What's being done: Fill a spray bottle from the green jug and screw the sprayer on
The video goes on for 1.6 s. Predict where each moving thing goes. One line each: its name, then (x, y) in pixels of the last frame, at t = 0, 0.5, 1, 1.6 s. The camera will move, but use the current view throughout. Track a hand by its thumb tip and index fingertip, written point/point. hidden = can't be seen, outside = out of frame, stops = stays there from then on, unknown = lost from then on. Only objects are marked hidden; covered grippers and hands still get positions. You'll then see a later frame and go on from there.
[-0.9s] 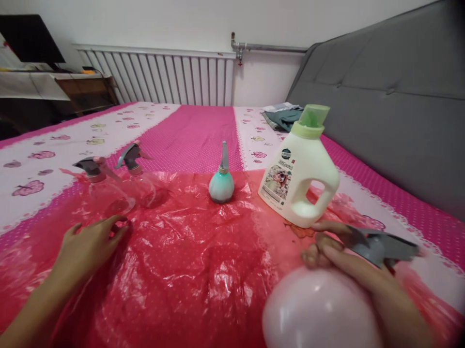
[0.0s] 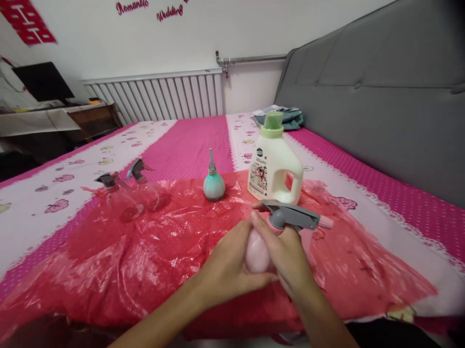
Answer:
pale pink filled spray bottle: (265, 246) (197, 199) (167, 189) (195, 212)
left hand: (281, 278)/(272, 225) (185, 184)/(195, 185) (172, 193)/(153, 169) (196, 212)/(185, 186)
right hand: (251, 210)/(250, 212) (259, 211)/(251, 201) (248, 219)/(242, 208) (208, 267)/(228, 204)

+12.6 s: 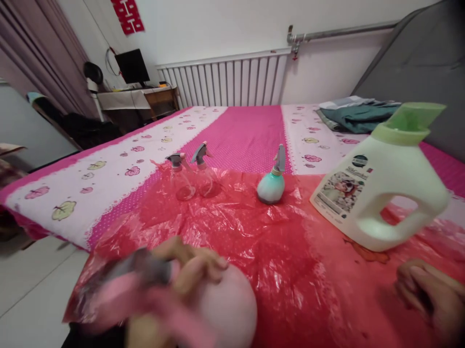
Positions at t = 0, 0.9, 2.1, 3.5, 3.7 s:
clear empty spray bottle: (206, 178) (206, 178) (206, 178) (290, 300) (286, 295)

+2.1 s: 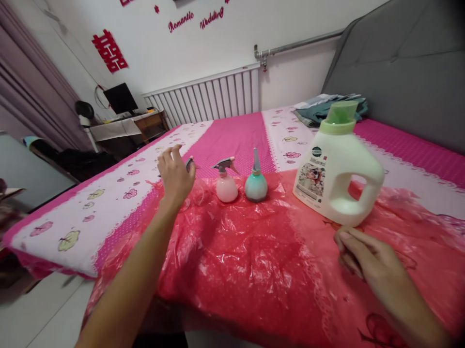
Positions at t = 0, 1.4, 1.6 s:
clear empty spray bottle: (198, 189) (265, 272) (263, 270)
left hand: (191, 165)/(183, 151) (249, 238)/(254, 235) (256, 277)/(261, 243)
right hand: (334, 229)/(345, 258) (257, 311)/(251, 239) (258, 305)/(252, 244)

